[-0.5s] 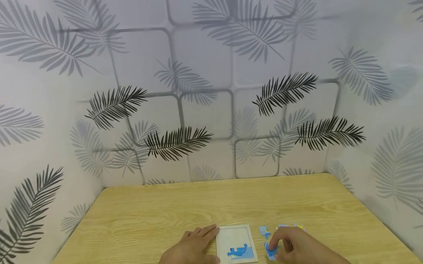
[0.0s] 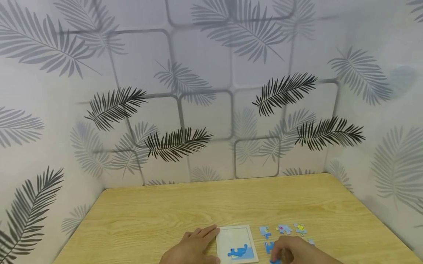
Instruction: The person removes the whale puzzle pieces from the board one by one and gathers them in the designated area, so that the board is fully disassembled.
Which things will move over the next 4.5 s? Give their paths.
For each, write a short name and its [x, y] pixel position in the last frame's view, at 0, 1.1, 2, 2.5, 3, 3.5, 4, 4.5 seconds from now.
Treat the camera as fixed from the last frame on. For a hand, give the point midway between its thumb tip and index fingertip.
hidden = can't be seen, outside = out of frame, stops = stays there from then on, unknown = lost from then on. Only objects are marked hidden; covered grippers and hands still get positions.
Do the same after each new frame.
blue and white whale belly puzzle piece: [237, 253] [236, 254] [236, 254] [261, 242] [291, 252] [297, 262] hidden hidden
right hand: [270, 254] [235, 243] [233, 245] [256, 233] [282, 242] [289, 253] [276, 239] [249, 239]

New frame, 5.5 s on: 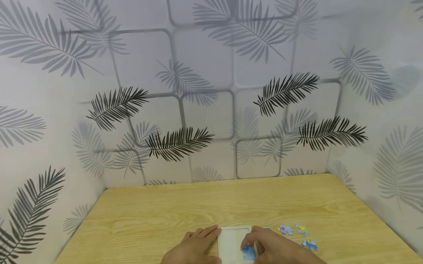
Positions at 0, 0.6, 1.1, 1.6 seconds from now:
light blue corner puzzle piece: [249, 253] [248, 254] [267, 247] [310, 253]
right hand: [244, 247] [244, 245] [262, 238] [301, 243]

